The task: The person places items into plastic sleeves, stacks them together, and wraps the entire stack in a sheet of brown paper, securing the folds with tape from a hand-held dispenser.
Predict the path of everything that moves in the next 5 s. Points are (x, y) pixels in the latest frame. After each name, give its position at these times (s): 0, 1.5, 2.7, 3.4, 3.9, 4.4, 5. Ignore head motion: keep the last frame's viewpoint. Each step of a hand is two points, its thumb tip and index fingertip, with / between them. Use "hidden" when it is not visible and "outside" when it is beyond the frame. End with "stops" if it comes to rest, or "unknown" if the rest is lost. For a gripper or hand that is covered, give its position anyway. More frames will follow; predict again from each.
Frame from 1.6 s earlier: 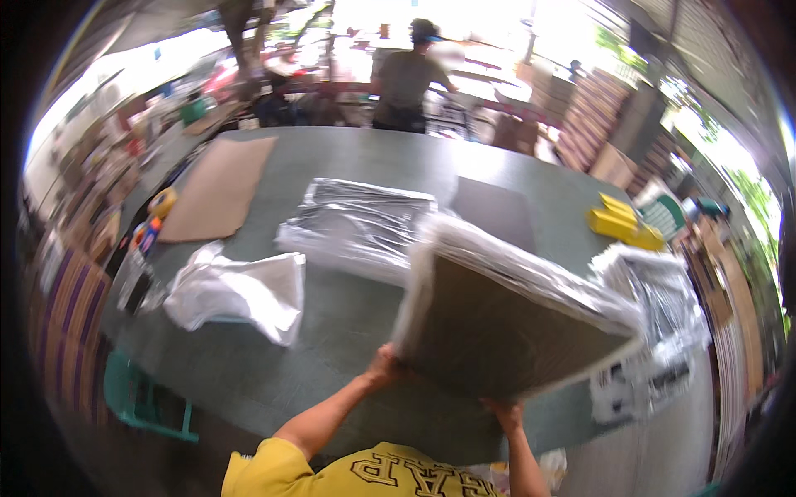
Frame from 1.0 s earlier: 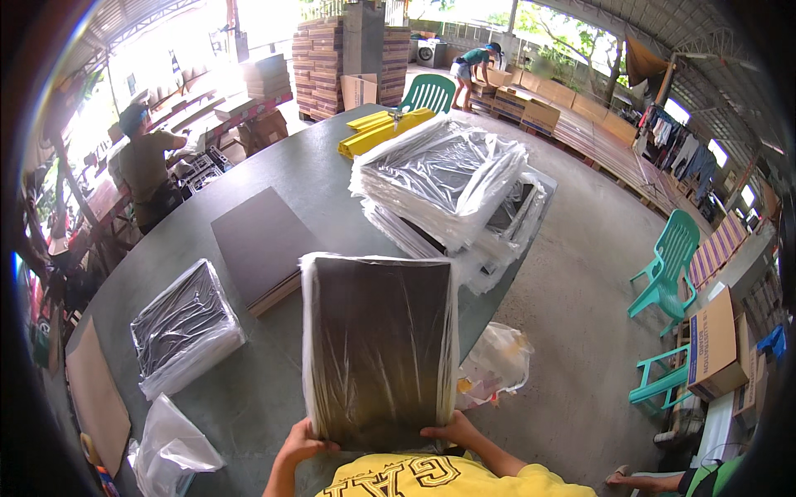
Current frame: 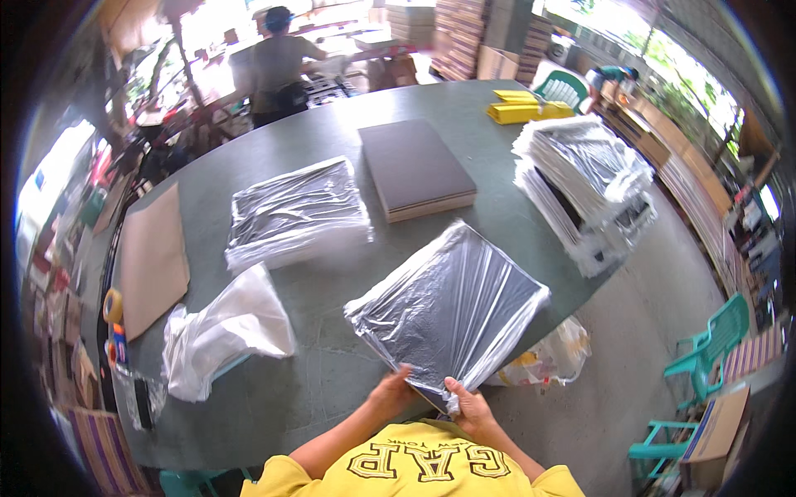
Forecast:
black board in clear plastic sleeve: (445, 313) (283, 191) (293, 198) stops
bundle of empty plastic sleeves: (226, 333) (226, 333) (226, 333) (230, 358) (230, 376) (231, 373) (231, 392)
left hand: (390, 358)/(410, 357) (218, 208)/(219, 209) (227, 275)/(214, 268) (243, 369)/(217, 331) (237, 394)/(203, 358) (235, 397)/(203, 361) (244, 402)/(213, 366)
right hand: (447, 384)/(446, 381) (349, 200)/(351, 203) (397, 275)/(407, 255) (409, 315)/(420, 288) (435, 308)/(442, 280) (403, 241)/(440, 220) (395, 187)/(431, 172)

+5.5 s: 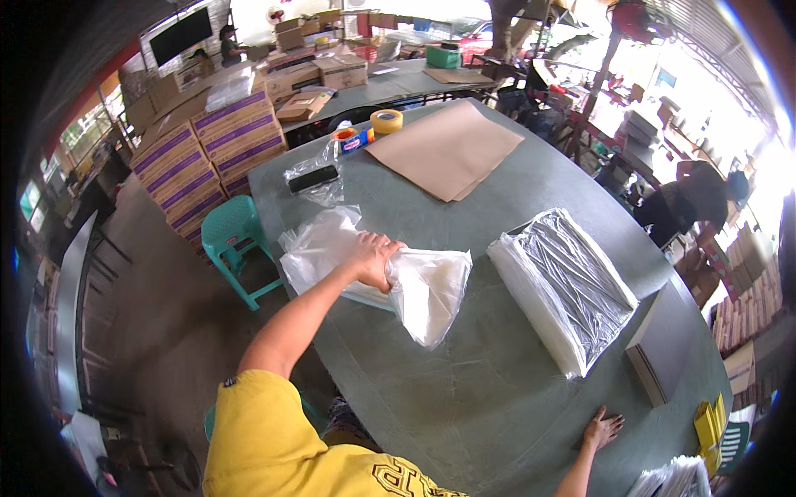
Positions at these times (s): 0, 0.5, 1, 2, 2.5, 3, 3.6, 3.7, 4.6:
bundle of empty plastic sleeves: (377, 273) (321, 237) (299, 172) (277, 161) stops
large brown wrapping paper: (445, 149) (445, 149) (445, 149) (445, 149) (445, 149) (454, 159) (440, 162) (436, 161) (325, 228)
left hand: (384, 290)/(399, 247) (348, 250)/(349, 208) (301, 184)/(297, 151) (402, 185)/(416, 177) (405, 187)/(428, 180) (386, 184)/(410, 174) (384, 127)/(389, 116) (378, 123)/(383, 113) (225, 199)/(232, 191)

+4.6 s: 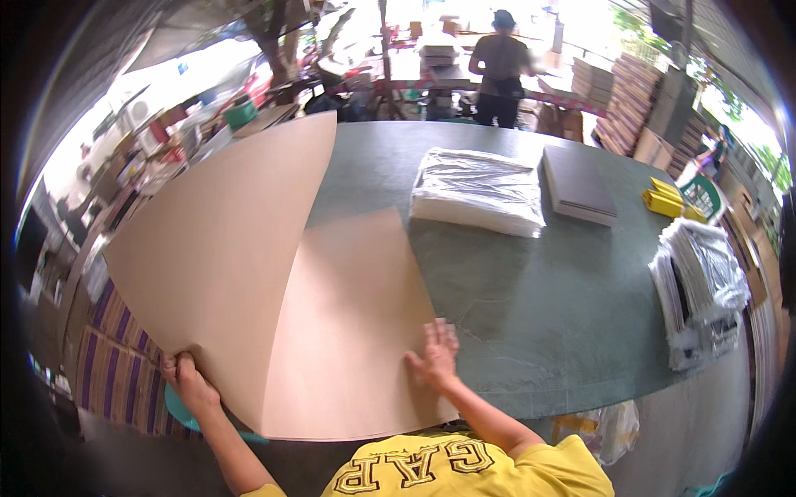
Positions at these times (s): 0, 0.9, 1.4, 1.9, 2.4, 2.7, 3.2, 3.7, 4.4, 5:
large brown wrapping paper: (289, 304) (327, 339) (338, 332) (320, 338) (416, 299) (431, 306) (432, 299) (431, 292) (436, 284) (436, 262)
left hand: (185, 355)/(186, 342) (246, 423)/(244, 412) (277, 418)/(277, 409) (277, 428)/(284, 437) (297, 378)/(290, 367) (326, 381)/(321, 374) (328, 359)/(326, 345) (455, 410)/(460, 395) (450, 410)/(457, 403) (423, 169)/(407, 171)
right hand: (407, 355)/(426, 326) (415, 330)/(417, 326) (404, 322)/(402, 327) (409, 317)/(400, 311) (572, 276)/(568, 268) (578, 312)/(576, 310) (563, 331)/(577, 318) (550, 338)/(572, 317) (548, 343)/(568, 327) (522, 179)/(539, 180)

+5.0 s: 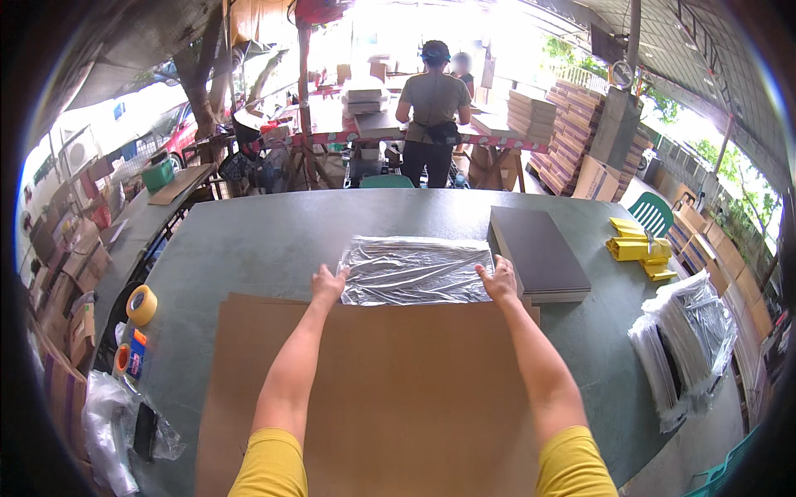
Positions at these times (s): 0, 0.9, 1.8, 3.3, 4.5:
black board in clear plastic sleeve: (415, 272) (413, 275) (414, 285) (408, 293) (401, 251)
stack of plastic-sleeved boards: (415, 277) (414, 281) (415, 291) (412, 297) (403, 265)
left hand: (343, 269)/(323, 270) (354, 281)/(335, 304) (351, 298)/(341, 313) (343, 308)/(346, 306) (336, 250)/(334, 263)
right hand: (473, 271)/(494, 265) (481, 294)/(494, 309) (486, 317)/(501, 329) (495, 314)/(497, 323) (486, 264)/(483, 271)

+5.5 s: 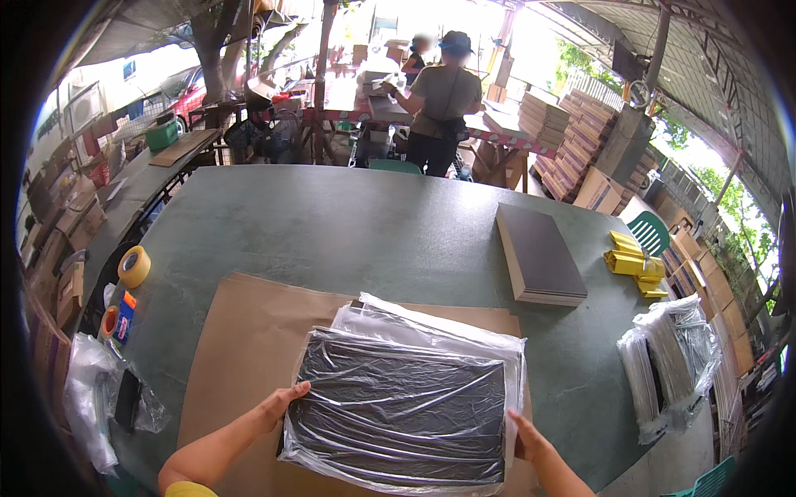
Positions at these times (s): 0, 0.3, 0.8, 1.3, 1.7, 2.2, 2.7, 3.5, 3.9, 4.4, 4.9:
black board in clear plastic sleeve: (398, 410) (399, 409) (402, 470) hidden hidden hidden hidden hidden hidden hidden hidden
stack of plastic-sleeved boards: (410, 391) (410, 392) (408, 439) (389, 446) (380, 476) (385, 491) (374, 486) outside (362, 489) (322, 485) outside
left hand: (305, 385)/(313, 399) (321, 391)/(320, 400) (330, 435)/(318, 408) (249, 475)/(226, 399) (190, 488)/(215, 417) (185, 467)/(220, 429) (190, 468)/(225, 428) outside/(253, 437) (280, 496)/(226, 413) outside outside/(313, 493)
right hand: (504, 410)/(488, 420) (498, 399)/(489, 409) (498, 413)/(491, 411) (548, 460)/(536, 411) (553, 484)/(532, 438) (535, 487)/(545, 433) outside/(471, 449) outside/(356, 483) outside/(413, 460) outside/(415, 451) outside

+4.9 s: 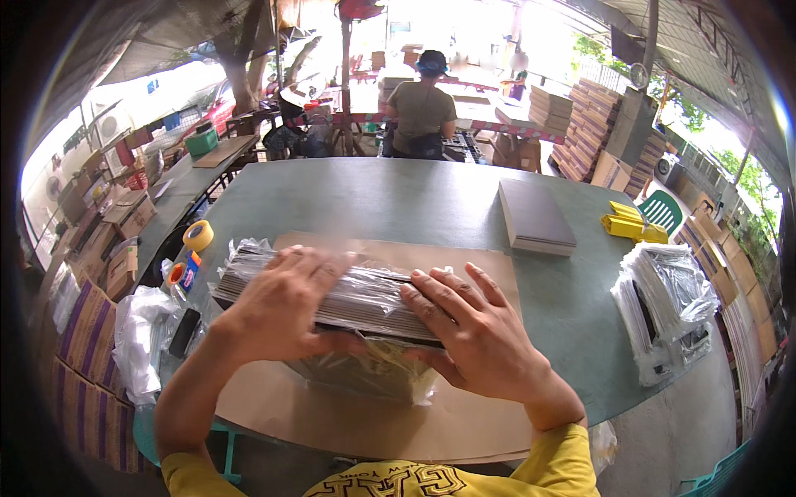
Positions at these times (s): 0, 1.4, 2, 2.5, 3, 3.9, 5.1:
stack of plastic-sleeved boards: (354, 317) (332, 292) (334, 300) (374, 302) (373, 319) (390, 318) (386, 303)
left hand: (358, 352)/(349, 257) (293, 320)/(321, 278) (246, 333)/(257, 240) (296, 317)/(295, 287) (300, 347)/(288, 322) (295, 342)/(295, 309) (305, 326)/(292, 296)
right hand: (416, 354)/(410, 291) (370, 346)/(348, 278) (442, 358)/(528, 262) (460, 355)/(475, 324) (481, 352)/(492, 321) (494, 357)/(503, 325) (494, 322)/(498, 292)

